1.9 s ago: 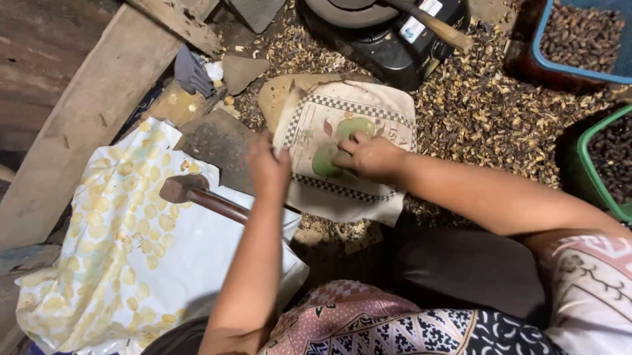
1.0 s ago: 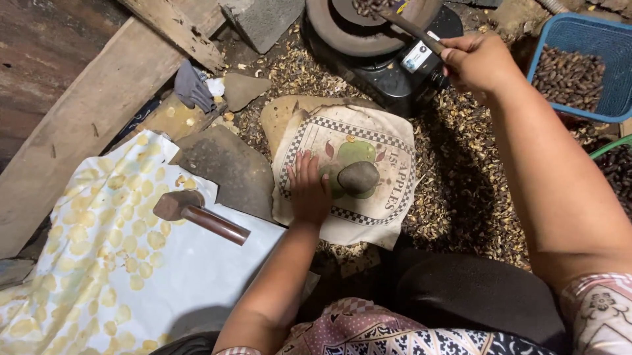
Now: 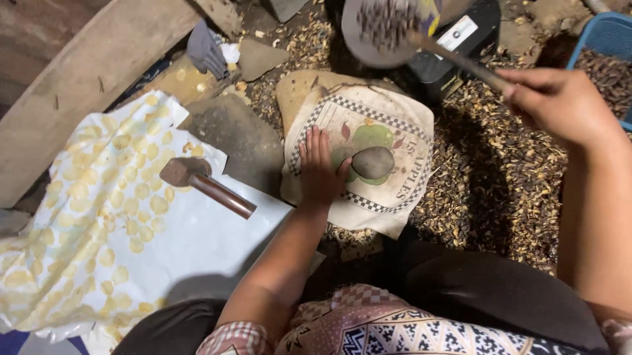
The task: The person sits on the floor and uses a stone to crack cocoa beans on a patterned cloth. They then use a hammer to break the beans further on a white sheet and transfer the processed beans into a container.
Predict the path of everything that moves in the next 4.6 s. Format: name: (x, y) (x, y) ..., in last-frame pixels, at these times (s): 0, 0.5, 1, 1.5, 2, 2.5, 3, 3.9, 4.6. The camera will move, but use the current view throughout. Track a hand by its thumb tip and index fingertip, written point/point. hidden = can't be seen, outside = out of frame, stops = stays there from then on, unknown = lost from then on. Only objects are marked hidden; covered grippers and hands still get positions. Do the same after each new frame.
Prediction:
slotted metal skimmer with wooden handle: (420, 41) (385, 105) (384, 92) (379, 71) outside (606, 177) (610, 178) outside (507, 45)
left hand: (350, 160)/(324, 134) (346, 162)/(320, 131) (340, 161)/(321, 131) (336, 157)/(312, 128) (347, 192)/(343, 186) (337, 208)/(325, 186) (337, 208)/(324, 184) (333, 203)/(326, 182) (329, 190)/(328, 189)
right hand: (507, 95)/(500, 81) (477, 149)/(465, 132) (468, 141)/(458, 121) (462, 135)/(456, 115) (582, 242)/(610, 236) (580, 222)/(585, 217) (593, 235)/(596, 228) outside (557, 133)/(544, 115)

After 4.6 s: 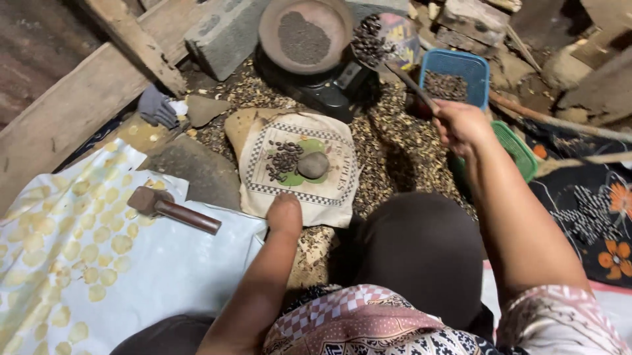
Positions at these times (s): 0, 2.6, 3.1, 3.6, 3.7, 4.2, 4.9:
round grey stone: (313, 165) (313, 165) (313, 165) (314, 167) (319, 167) (335, 157) (318, 152)
slotted metal skimmer with wooden handle: (393, 59) hidden hidden (332, 96) stops
left hand: (288, 202)/(288, 201) (314, 196)/(313, 181) (310, 203)/(309, 189) (290, 182)/(289, 182) (291, 170)/(292, 164) (305, 167)/(300, 160) (303, 164)/(299, 153)

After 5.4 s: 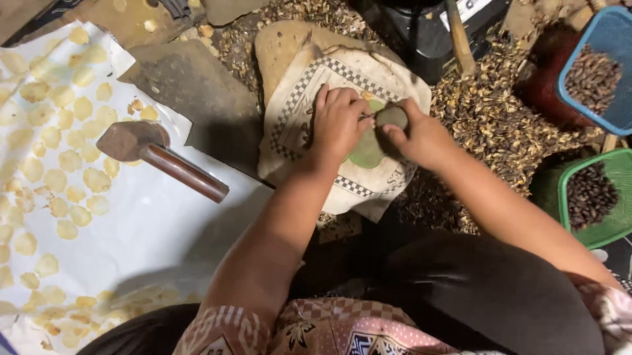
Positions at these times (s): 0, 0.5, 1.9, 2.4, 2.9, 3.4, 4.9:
round grey stone: (392, 120) (387, 102) (374, 95) (374, 109) (389, 94) (379, 90) (379, 114)
left hand: (368, 120)/(363, 111) (355, 116)/(356, 99) (350, 110)/(350, 102) (354, 111)/(355, 97) (351, 109)/(349, 98) (352, 116)/(348, 93) (351, 111)/(350, 102)
right hand: (388, 127)/(398, 105) (385, 116)/(388, 87) (372, 108)/(383, 91) (376, 117)/(377, 93) (387, 100)/(398, 81) (379, 102)/(384, 86) (380, 127)/(383, 104)

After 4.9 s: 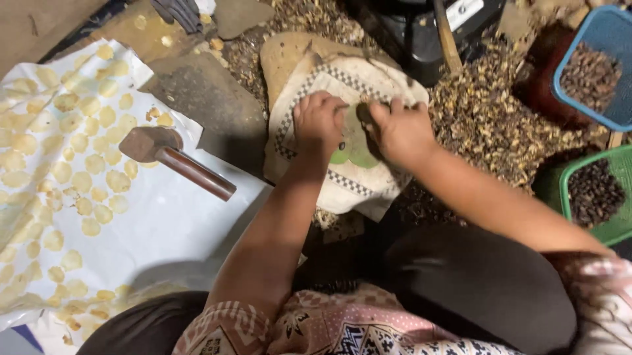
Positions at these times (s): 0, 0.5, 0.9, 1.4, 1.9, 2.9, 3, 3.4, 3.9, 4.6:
round grey stone: (369, 115) (363, 109) (367, 110) (358, 104) (364, 104) (360, 97) (358, 102) (342, 84) (347, 93) (398, 108)
left hand: (345, 114)/(343, 105) (345, 117)/(346, 104) (349, 118)/(349, 107) (344, 123)/(344, 102) (344, 118)/(342, 109) (336, 103)/(337, 88) (328, 110)/(331, 94) (323, 118)/(325, 95) (323, 122)/(326, 101) (373, 119)/(376, 97)
right hand: (372, 128)/(374, 106) (369, 124)/(368, 98) (372, 128)/(372, 105) (366, 124)/(365, 98) (370, 124)/(375, 100) (366, 113)/(371, 92) (363, 121)/(364, 99) (349, 98)/(357, 72) (351, 102)/(363, 91) (399, 123)/(409, 99)

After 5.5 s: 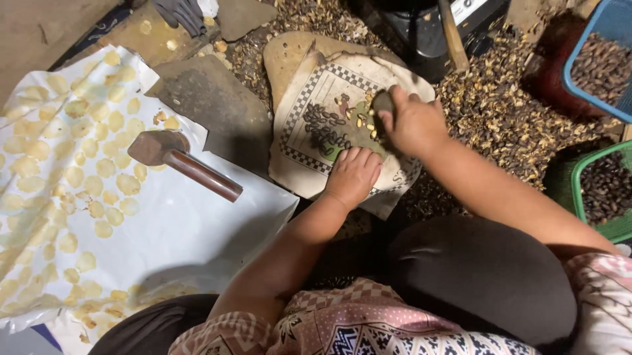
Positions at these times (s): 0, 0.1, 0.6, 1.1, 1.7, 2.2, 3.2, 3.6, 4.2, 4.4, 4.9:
round grey stone: (385, 104) (382, 111) (485, 107) stops
handful of pale shelled kernels: hidden hidden hidden hidden hidden hidden hidden hidden (330, 129) (321, 123) (330, 150)
left hand: (382, 166)/(376, 162) (380, 167)/(376, 162) (368, 126)/(367, 122) (365, 128)/(364, 126) (345, 153)/(337, 164) (329, 129)/(332, 132) (332, 102)/(331, 115) (342, 130)/(342, 132) (330, 105)/(334, 116) (315, 94)/(314, 115) (324, 127)/(333, 129)
right hand: (383, 118)/(391, 96) (381, 124)/(387, 100) (418, 119)/(419, 111) (389, 130)/(390, 120) (380, 122)/(382, 118) (353, 117)/(355, 114) (386, 133)/(382, 129) (361, 119)/(360, 113) (393, 101)/(394, 98) (382, 111)/(387, 104) (358, 111)/(361, 103)

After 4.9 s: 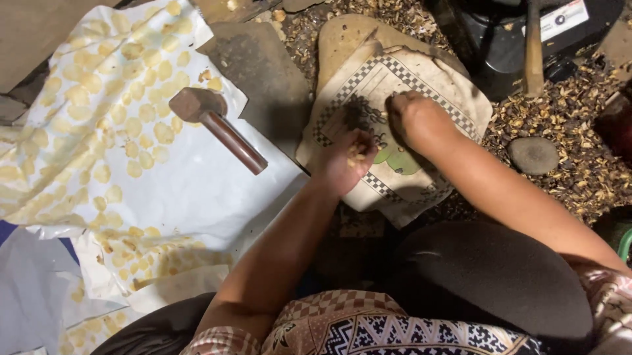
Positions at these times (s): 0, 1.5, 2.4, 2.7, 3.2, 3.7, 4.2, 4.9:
hammer with brown handle: (213, 122) (236, 138) (245, 148) (233, 140) (183, 145) (199, 146) (201, 132) (196, 174)
handful of pale shelled kernels: (357, 154) hidden hidden (206, 165) (197, 172) (187, 178) (183, 188) hidden
left hand: (356, 129)/(364, 133) (208, 176)/(200, 171) (207, 168)/(200, 163) (210, 164)/(200, 161) (212, 159)/(207, 162) (191, 178)/(186, 176) (191, 186)/(181, 187) (213, 175)/(207, 177)
right hand: (394, 119)/(399, 111) (235, 152)/(257, 139) (250, 157)/(268, 141) (228, 150)/(249, 137) (201, 166)/(211, 155) (209, 161)/(227, 141) (214, 147)/(231, 128) (209, 183)/(220, 171)

